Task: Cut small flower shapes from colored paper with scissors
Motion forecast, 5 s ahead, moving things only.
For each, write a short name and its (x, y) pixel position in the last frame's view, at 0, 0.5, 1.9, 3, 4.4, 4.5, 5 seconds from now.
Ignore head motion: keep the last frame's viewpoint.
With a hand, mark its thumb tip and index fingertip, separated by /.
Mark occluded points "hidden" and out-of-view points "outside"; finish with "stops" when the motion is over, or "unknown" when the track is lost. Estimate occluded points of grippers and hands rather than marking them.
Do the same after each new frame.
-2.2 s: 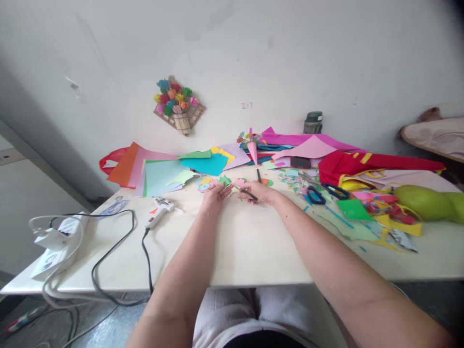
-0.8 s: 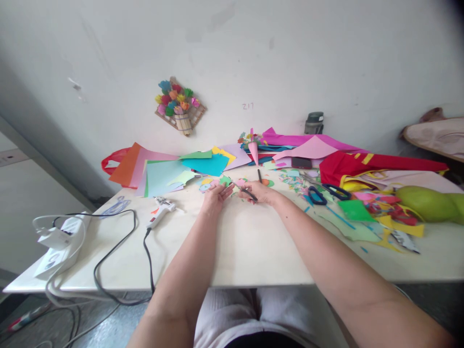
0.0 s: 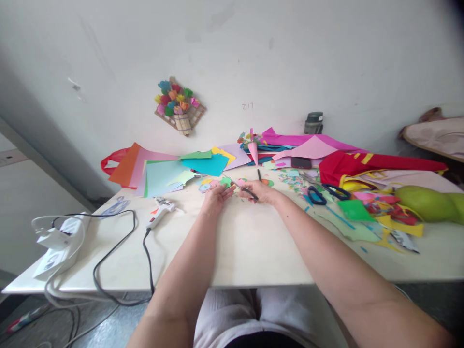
small green paper flower: (225, 182) (226, 184) (228, 186) (231, 188) (229, 186) (231, 187) (237, 192)
left hand: (226, 185)/(226, 184) (227, 185)/(227, 183) (228, 184)/(225, 185) (229, 185)/(224, 188) (227, 185)/(224, 185) (228, 185)/(225, 186) (234, 188)/(233, 190)
right hand: (236, 196)/(241, 194) (237, 199)/(242, 197) (237, 198)/(242, 197) (238, 197)/(242, 196) (240, 196)/(244, 193) (240, 194)/(244, 192) (241, 191)/(241, 184)

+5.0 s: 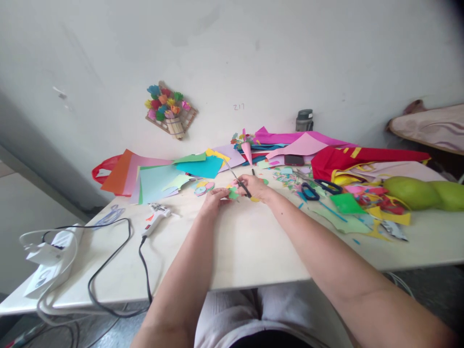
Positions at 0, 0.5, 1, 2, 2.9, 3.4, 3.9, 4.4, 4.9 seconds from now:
black-handled scissors: (240, 182) (240, 180) (244, 177) (248, 180) (248, 177) (247, 178) (246, 179) (243, 180) (239, 182)
left hand: (229, 190)/(229, 191) (230, 191)/(226, 194) (230, 192)/(228, 193) (234, 192)/(238, 189) (230, 189)/(228, 189) (231, 190)/(229, 190) (230, 190)/(229, 190) (232, 190)/(230, 192) (229, 187)/(228, 189)
right hand: (237, 192)/(235, 185) (237, 190)/(236, 182) (236, 184)/(241, 179) (237, 183)/(242, 179) (241, 184)/(242, 175) (240, 186)/(239, 178) (238, 185)/(238, 180) (239, 189)/(236, 180) (234, 192)/(233, 183)

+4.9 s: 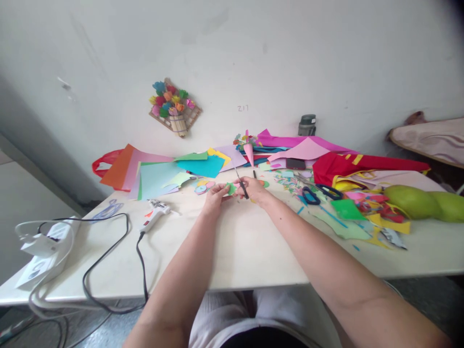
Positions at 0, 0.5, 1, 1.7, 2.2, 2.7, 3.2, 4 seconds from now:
right hand: (235, 192)/(235, 183) (238, 189)/(239, 180) (239, 189)/(237, 179) (234, 189)/(239, 182) (231, 193)/(238, 196) (230, 195)/(236, 198) stops

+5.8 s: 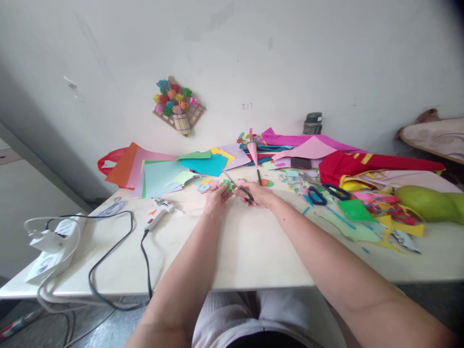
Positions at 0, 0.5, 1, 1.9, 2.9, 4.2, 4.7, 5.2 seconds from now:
black-handled scissors: (239, 188) (244, 184) (247, 177) (246, 182) (239, 187) stops
small green paper flower: (227, 185) (228, 184) (239, 192) (232, 187) (228, 184) stops
left hand: (229, 182)/(227, 183) (231, 184)/(225, 187) (241, 191)/(237, 183) (236, 186)/(230, 191) (230, 183)/(224, 187) (229, 182)/(226, 184) stops
right hand: (232, 194)/(238, 195) (236, 192)/(241, 188) (240, 187)/(241, 178) (236, 189)/(240, 182) (232, 192)/(239, 195) stops

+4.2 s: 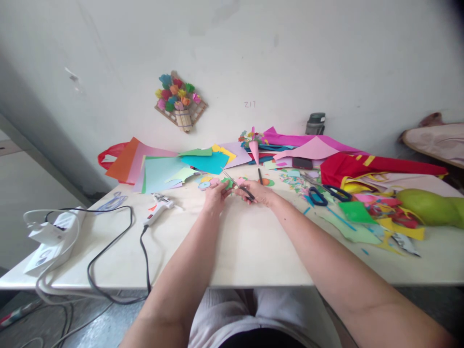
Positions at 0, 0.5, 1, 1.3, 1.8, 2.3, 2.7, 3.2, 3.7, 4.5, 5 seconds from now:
right hand: (232, 193)/(238, 194) (231, 192)/(239, 193) (230, 191)/(239, 192) (229, 192)/(238, 192) (235, 190)/(241, 193) (242, 186)/(248, 196) (242, 188)/(248, 197) stops

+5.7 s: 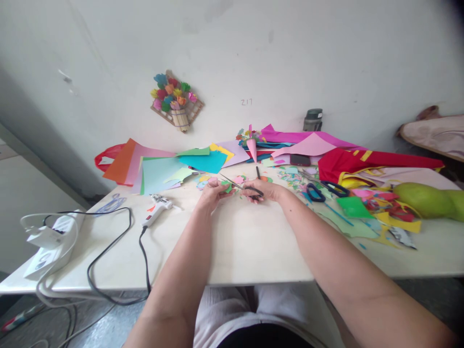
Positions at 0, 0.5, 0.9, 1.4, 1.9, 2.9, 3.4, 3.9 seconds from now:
black-handled scissors: (242, 188) (242, 188) (242, 188) (243, 187) (246, 174) (246, 175) (240, 183) (238, 184)
right hand: (240, 194)/(246, 197) (241, 192)/(248, 196) (240, 195)/(246, 196) (240, 190)/(246, 194) (241, 185)/(243, 178) (238, 184)/(242, 178) (232, 189)/(237, 189) (231, 191)/(239, 193)

